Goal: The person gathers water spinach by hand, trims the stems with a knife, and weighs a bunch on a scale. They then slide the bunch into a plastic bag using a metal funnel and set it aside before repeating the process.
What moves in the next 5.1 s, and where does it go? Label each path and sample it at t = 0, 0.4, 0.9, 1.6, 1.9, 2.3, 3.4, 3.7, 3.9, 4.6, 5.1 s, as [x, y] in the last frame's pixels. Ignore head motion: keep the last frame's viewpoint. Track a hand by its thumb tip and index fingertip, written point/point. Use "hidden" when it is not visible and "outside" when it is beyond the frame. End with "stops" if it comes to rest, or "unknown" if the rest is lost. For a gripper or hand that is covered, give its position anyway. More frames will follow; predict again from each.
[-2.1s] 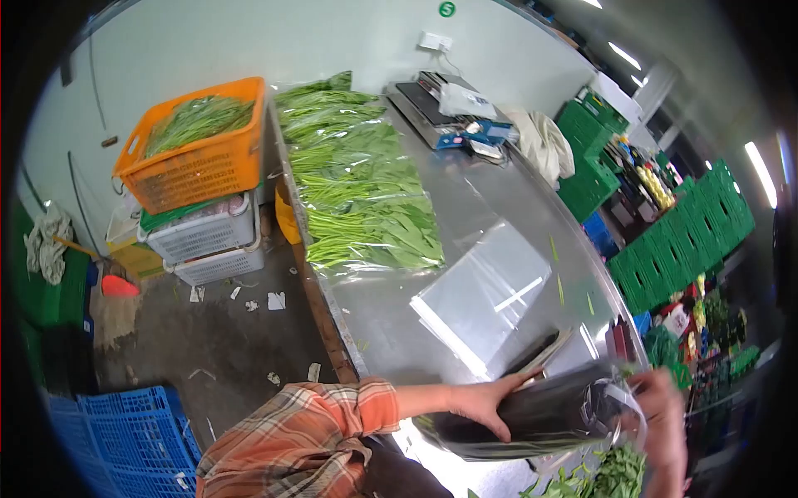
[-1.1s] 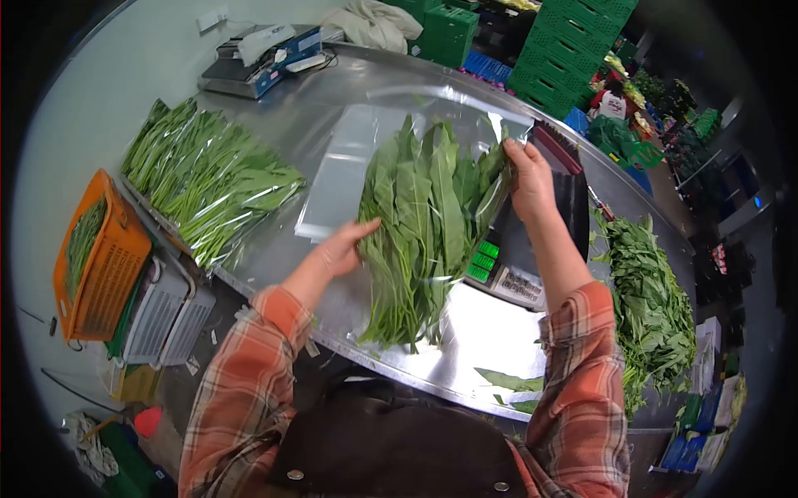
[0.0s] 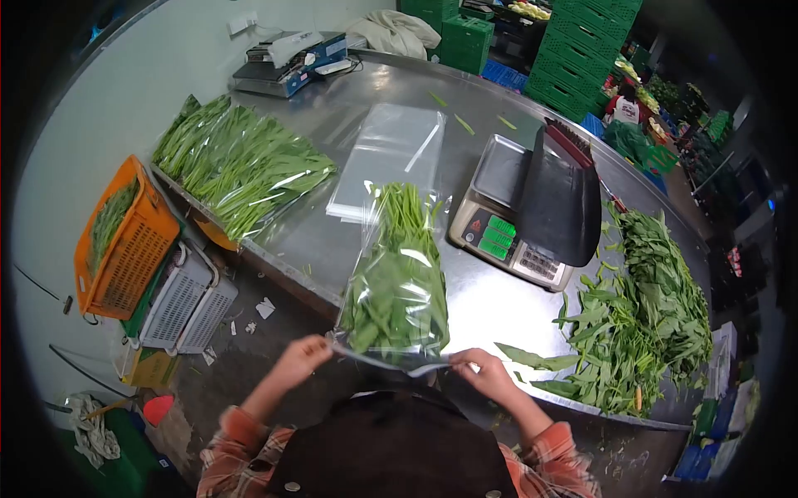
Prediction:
clear plastic bag of water spinach: [397, 276] [393, 291] [390, 297] [385, 297] [386, 290] [391, 289] [244, 123] [274, 160] [303, 154] hidden hidden
left hand: [328, 353]/[334, 352] [343, 366]/[350, 374] [335, 372]/[345, 379] [313, 353]/[312, 332] [331, 353]/[332, 347] [328, 296]/[327, 275] [214, 124]/[209, 126] [295, 147]/[292, 137] [442, 235]/[447, 231] [618, 353]/[610, 354] [664, 363]/[655, 362]
right hand: [458, 369]/[454, 360] [450, 386]/[451, 396] [339, 390]/[342, 383] [480, 426]/[483, 408] [438, 362]/[439, 360] [454, 315]/[454, 321] [437, 288]/[423, 293] [447, 325]/[437, 323] [493, 348]/[485, 342] [657, 380]/[655, 379] [708, 348]/[709, 347]

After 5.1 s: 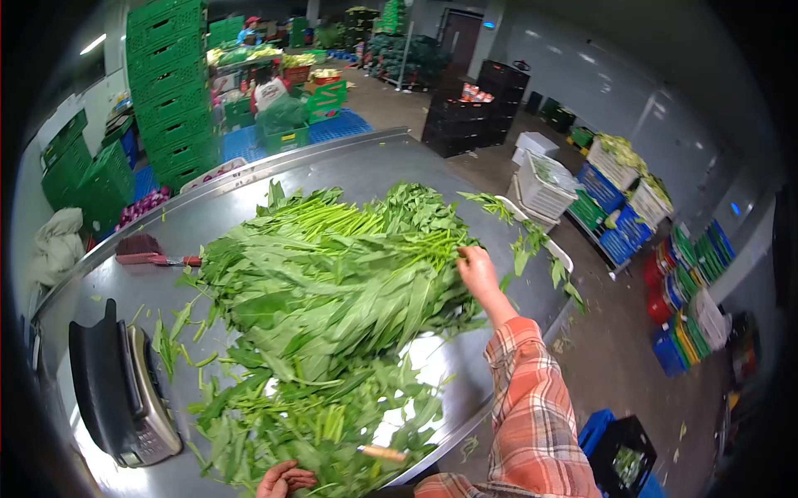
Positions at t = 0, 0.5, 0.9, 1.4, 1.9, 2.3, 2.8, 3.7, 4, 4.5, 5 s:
curved knife with wooden handle: [367, 449] [367, 449] [367, 449] [367, 449] [367, 449] [362, 447] [357, 445] [316, 427] [384, 456] [377, 469] [377, 469]
bunch of water spinach: [374, 299] [354, 314] [349, 328] [352, 321] [388, 237] [359, 366] [252, 436] [276, 444] [253, 428] [267, 402] [261, 404]
left hand: [285, 479]/[295, 464] [411, 400]/[409, 396] [427, 382]/[421, 378] [468, 274]/[456, 272] [535, 367]/[536, 350] [402, 422]/[386, 358] [261, 466]/[250, 442] [282, 451]/[277, 444] [257, 438]/[249, 433] [246, 485]/[188, 419] [306, 497]/[240, 470]
right hand: [459, 260]/[461, 255] [447, 258]/[421, 227] [449, 265]/[435, 247] [476, 257]/[449, 244] [482, 273]/[466, 250] [391, 384]/[378, 380] [359, 462]/[366, 442] [317, 438]/[327, 429] [379, 469]/[391, 454] [259, 487]/[229, 437] [276, 476]/[242, 421]

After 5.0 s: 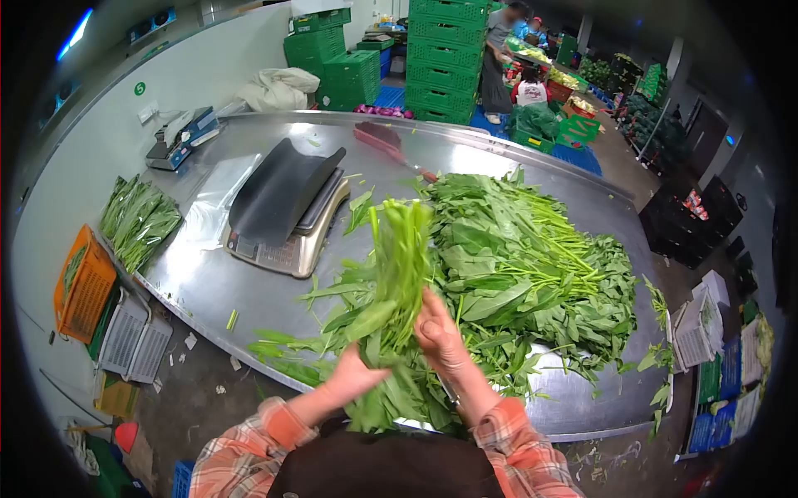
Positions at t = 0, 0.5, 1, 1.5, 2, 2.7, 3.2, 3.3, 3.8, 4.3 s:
bunch of water spinach: [393, 305] [341, 323] [331, 325] [327, 334] [306, 320] [284, 353] [320, 385] [325, 379] [331, 387] [330, 386]
left hand: [404, 366]/[379, 311] [301, 347]/[329, 315] [291, 342]/[323, 319] [302, 343]/[338, 328] [271, 328]/[298, 321] [269, 386]/[286, 361] [299, 422]/[326, 392] [299, 424]/[326, 394] [298, 428]/[334, 397] [292, 431]/[325, 401]
right hand: [424, 325]/[422, 283] [427, 331]/[434, 324] [466, 300]/[460, 299] [397, 304]/[395, 299] [461, 294]/[458, 301] [452, 332]/[460, 316] [349, 329]/[343, 314] [375, 292]/[374, 286] [363, 314]/[365, 294] [393, 299]/[394, 289]

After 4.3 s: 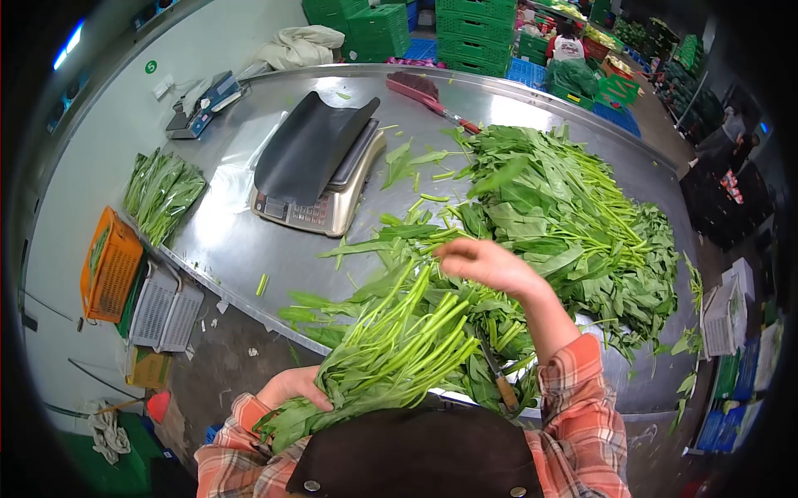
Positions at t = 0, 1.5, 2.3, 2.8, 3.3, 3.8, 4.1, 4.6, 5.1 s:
bunch of water spinach: [368, 361] [338, 396] [333, 320] [339, 335] [338, 332] [336, 333] [333, 330] [377, 337] [335, 319]
left hand: [326, 413]/[362, 377] [311, 403]/[344, 397] [307, 379]/[320, 385] [314, 384]/[329, 382] [324, 396]/[333, 386] [324, 409]/[339, 405] [322, 414]/[335, 405] [340, 389]/[341, 366] [320, 383]/[339, 387]
right hand: [442, 265]/[441, 253] [411, 378]/[383, 355] [339, 392]/[344, 381] [345, 396]/[346, 388] [340, 390]/[330, 385] [333, 392]/[326, 390] [313, 375]/[306, 364] [290, 361]/[303, 346] [349, 381]/[341, 382]

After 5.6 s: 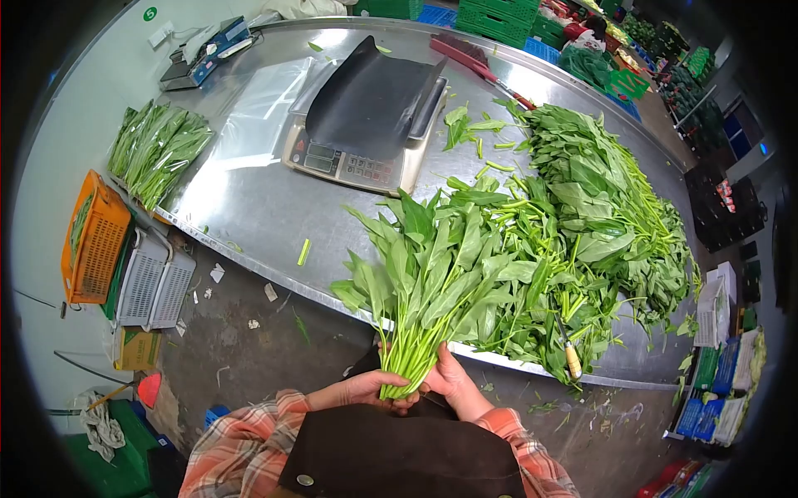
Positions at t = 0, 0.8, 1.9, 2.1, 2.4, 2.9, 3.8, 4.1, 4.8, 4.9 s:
curved knife with wooden handle: [567, 346] [567, 346] [567, 346] [567, 346] [567, 346] [567, 346] [564, 345] [559, 344] [579, 358] [599, 362]
bunch of water spinach: [421, 299] [414, 305] [423, 294] [421, 306] [428, 304] [435, 285] [380, 77] [379, 68] stops
heap of leaf and stem trimmings: [524, 276] [524, 276] [524, 276] [524, 276] [524, 276] [524, 276] [524, 276] [513, 277] [604, 335] [624, 333]
left hand: [408, 381]/[426, 390] [417, 387]/[429, 391] [420, 386]/[425, 384] [416, 384]/[423, 378] [413, 380]/[431, 382] [409, 388]/[386, 330] [378, 119]/[353, 100] [424, 168]/[429, 144] [590, 342]/[594, 321] [613, 347]/[615, 329]
right hand: [441, 338]/[398, 335] [420, 360]/[416, 350] [377, 329]/[391, 328] [543, 290]/[555, 287] [474, 376]/[472, 361] [402, 330]/[401, 318] [562, 352]/[570, 340] [557, 350]/[566, 342] [577, 365]/[583, 359] [599, 369]/[604, 363]

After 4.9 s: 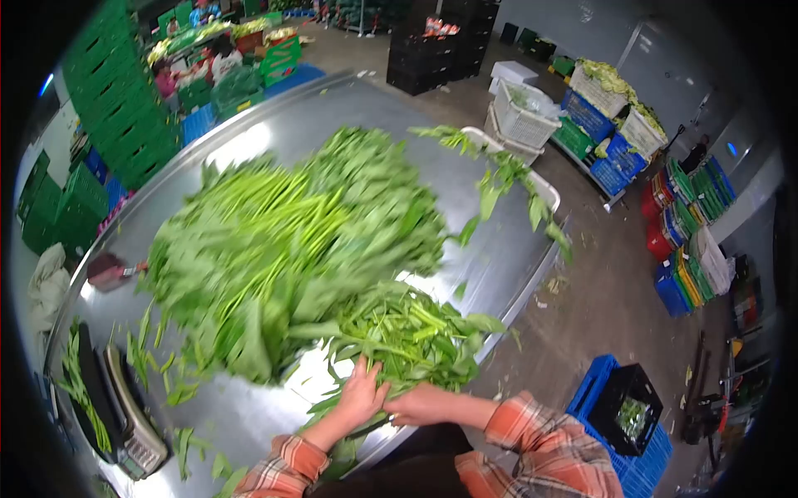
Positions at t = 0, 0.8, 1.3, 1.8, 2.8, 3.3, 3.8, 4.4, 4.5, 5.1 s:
curved knife with wooden handle: [389, 417] [447, 335] [480, 282] [468, 304] [468, 304] [468, 304] [468, 304] [468, 304] [468, 304] hidden
heap of leaf and stem trimmings: [399, 339] [495, 146] [503, 161] stops
bunch of water spinach: hidden hidden [276, 295] [276, 295] [277, 301] [250, 307] [292, 315] [251, 332] [238, 371] [384, 413]
left hand: [388, 386]/[376, 361] [469, 251]/[463, 246] [383, 290]/[387, 286] [359, 401]/[361, 392] [365, 354]/[369, 346] [291, 291]/[304, 264] [299, 291]/[310, 276] [284, 313]/[286, 286] [302, 346]/[304, 318] [417, 384]/[417, 369]
right hand: [396, 424]/[396, 412] [514, 159]/[515, 162] [476, 270]/[473, 265] [301, 219]/[276, 200] [325, 248]/[302, 225] [308, 251]/[303, 234] [314, 232]/[312, 226] [345, 318]/[311, 282] [367, 341]/[334, 315] [400, 333]/[375, 334]

